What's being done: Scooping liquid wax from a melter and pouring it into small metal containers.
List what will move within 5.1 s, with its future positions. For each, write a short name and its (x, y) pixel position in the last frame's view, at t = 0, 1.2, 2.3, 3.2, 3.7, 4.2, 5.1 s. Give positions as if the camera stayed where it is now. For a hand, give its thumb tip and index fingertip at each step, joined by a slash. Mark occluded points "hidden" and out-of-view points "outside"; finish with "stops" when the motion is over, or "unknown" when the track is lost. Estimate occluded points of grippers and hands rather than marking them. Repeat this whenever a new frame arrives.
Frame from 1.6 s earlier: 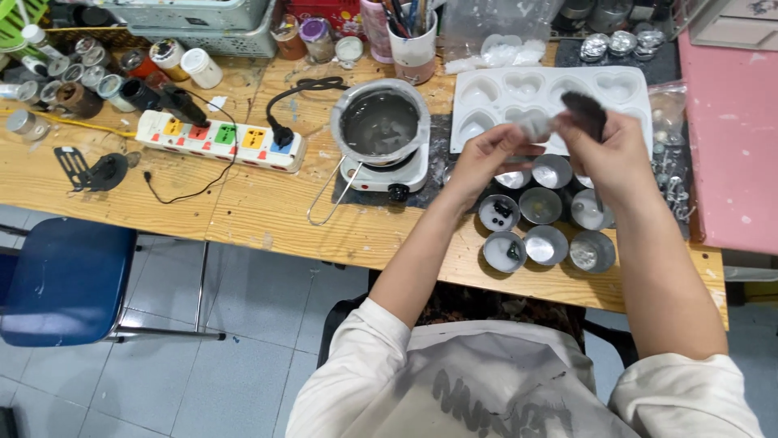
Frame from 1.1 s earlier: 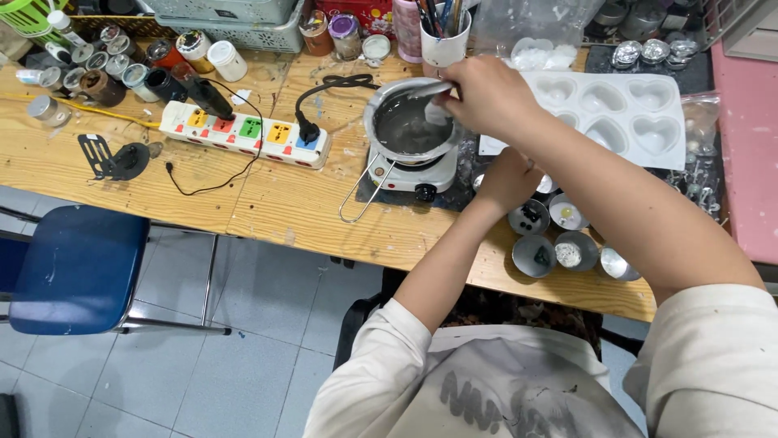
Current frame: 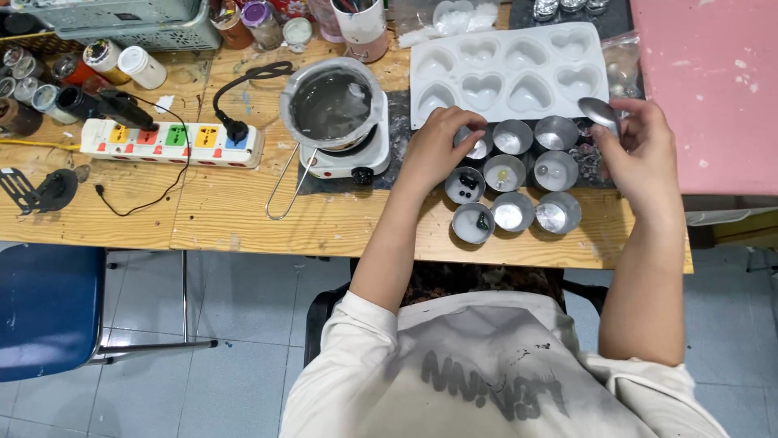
metal spoon: (602, 116) hidden hidden (606, 145) stops
small metal cup: (473, 142) (424, 153) stops
small metal cup: (503, 174) (506, 169) (496, 122) (497, 132) (497, 132) (497, 128) (506, 140)
left hand: (481, 136)/(481, 125) (501, 156)/(500, 143) (474, 89)/(500, 115) (478, 104)/(499, 118) (478, 103)/(500, 117) (475, 98)/(503, 113) (498, 113)/(508, 129)
right hand: (593, 131)/(606, 108) (579, 138)/(585, 132) (503, 133)/(524, 105) (495, 137)/(498, 123) (496, 137)/(501, 122) (616, 78)/(623, 75) (501, 151)/(520, 117)

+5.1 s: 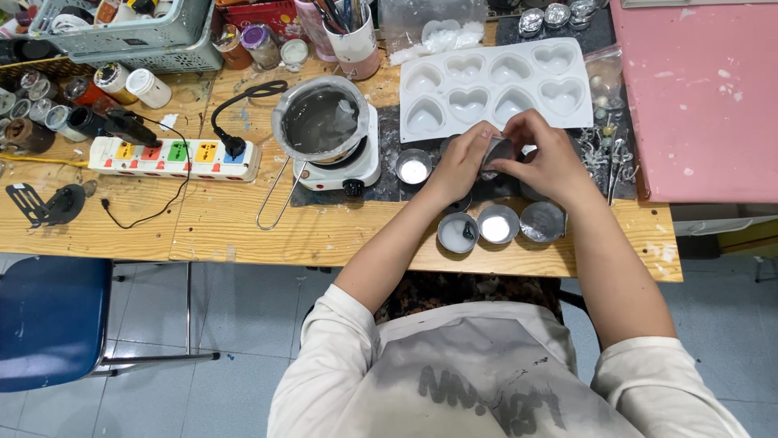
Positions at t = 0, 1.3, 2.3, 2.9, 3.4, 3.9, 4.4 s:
small metal cup: (496, 155) (492, 149) (483, 135) (476, 137) (489, 150) (488, 157) (480, 149)
left hand: (487, 129)/(499, 143) (482, 127)/(494, 135) (461, 108)/(488, 120) (451, 109)/(488, 123) (478, 125)/(501, 135) (474, 130)/(499, 140) (456, 120)/(490, 135)
right hand: (491, 165)/(508, 132) (492, 157)/(504, 148) (594, 116)/(609, 117) (565, 154)/(590, 153) (489, 167)/(485, 158) (490, 159)/(493, 155) (536, 130)/(541, 127)

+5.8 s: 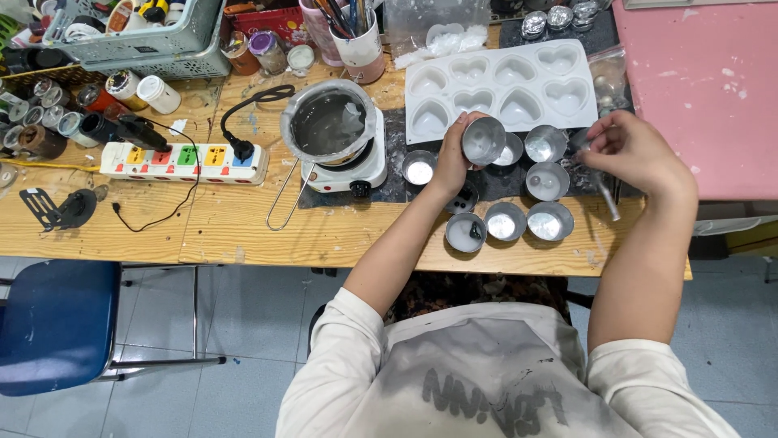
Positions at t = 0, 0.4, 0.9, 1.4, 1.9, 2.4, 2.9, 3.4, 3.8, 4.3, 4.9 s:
metal spoon: (588, 158) (595, 125) (528, 131) (476, 134) (473, 141) (471, 136) (475, 136) (466, 115) (347, 87) (354, 87) (453, 135)
small metal cup: (483, 141) (483, 141) (483, 141) (473, 144) (474, 148) (471, 146) (471, 143) (468, 129) (476, 134) (476, 132) (464, 141)
left hand: (460, 114)/(491, 127) (461, 113)/(496, 129) (457, 113)/(494, 128) (448, 127)/(474, 127) (459, 124)/(479, 140) (449, 126)/(475, 134) (454, 119)/(479, 132) (440, 118)/(464, 119) (448, 109)/(472, 133) (449, 113)/(476, 129) (436, 124)/(463, 120)
right hand: (583, 161)/(591, 138) (608, 137)/(611, 105) (537, 145)/(531, 115) (509, 141)/(512, 139) (506, 145)/(508, 143) (501, 150)/(503, 147) (498, 158)/(495, 153) (468, 117)/(498, 137) (363, 91)/(405, 87) (388, 79)/(398, 65) (500, 138)/(501, 133)

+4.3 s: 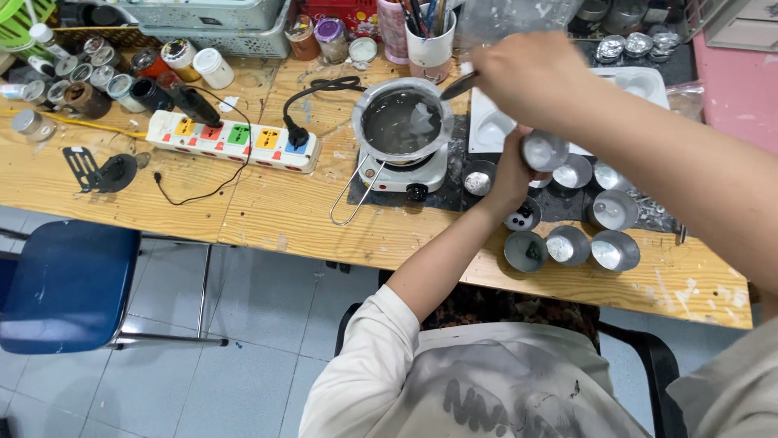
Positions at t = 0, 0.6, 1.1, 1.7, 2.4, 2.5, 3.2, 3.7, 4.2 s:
metal spoon: (461, 85) (544, 150) (543, 149) (551, 143) (438, 92) (432, 92) (550, 140) (545, 146) (551, 148)
left hand: (520, 126)/(544, 146) (513, 135)/(540, 135) (515, 135)/(543, 144) (523, 131)/(548, 137) (511, 132)/(529, 144) (516, 132)/(534, 147) (518, 125)/(558, 129) (513, 133)/(542, 135) (525, 133)/(554, 146)
right hand: (479, 83)/(491, 69) (584, 161)/(586, 155) (576, 168)/(576, 163) (556, 162)/(561, 167) (436, 106)/(474, 96) (428, 109)/(465, 92) (589, 145)/(593, 139) (575, 157)/(575, 149) (581, 167)/(580, 161)

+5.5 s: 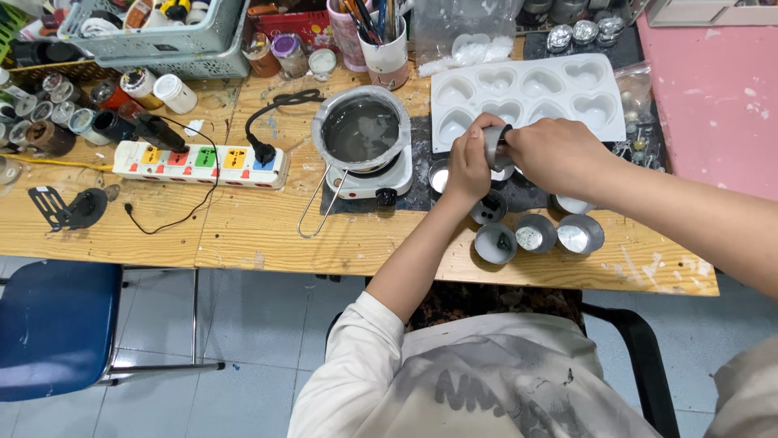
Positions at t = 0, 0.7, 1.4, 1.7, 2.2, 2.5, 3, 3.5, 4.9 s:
metal spoon: (504, 137) (444, 92) (382, 93) (456, 82) (494, 137) (499, 140) (493, 143) (498, 141) (474, 93)
right hand: (522, 156)/(525, 161) (438, 94)/(465, 108) (415, 90)/(414, 87) (497, 75)/(491, 72) (530, 147)/(532, 135) (530, 153)/(535, 147) (529, 154)/(526, 145) (524, 166)/(522, 166) (503, 87)/(512, 79)

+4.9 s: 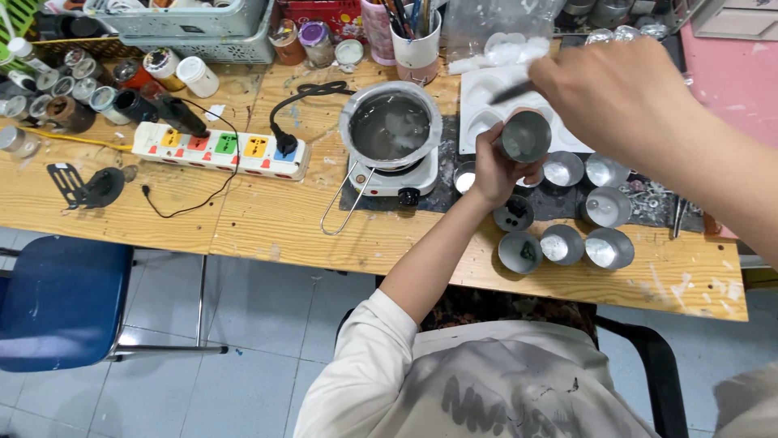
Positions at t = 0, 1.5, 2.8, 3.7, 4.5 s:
metal spoon: (513, 91) (547, 165) (448, 81) (553, 147) (437, 97)
small metal cup: (525, 136) (540, 169) (516, 143) (534, 148) (520, 157)
left hand: (497, 122)/(536, 145) (528, 146)/(544, 155) (492, 120)/(520, 143) (513, 124)/(542, 131) (499, 120)/(516, 151)
right hand: (545, 87)/(555, 78) (583, 184)/(578, 179) (477, 78)/(478, 71) (555, 172)/(553, 143) (428, 115)/(441, 103)

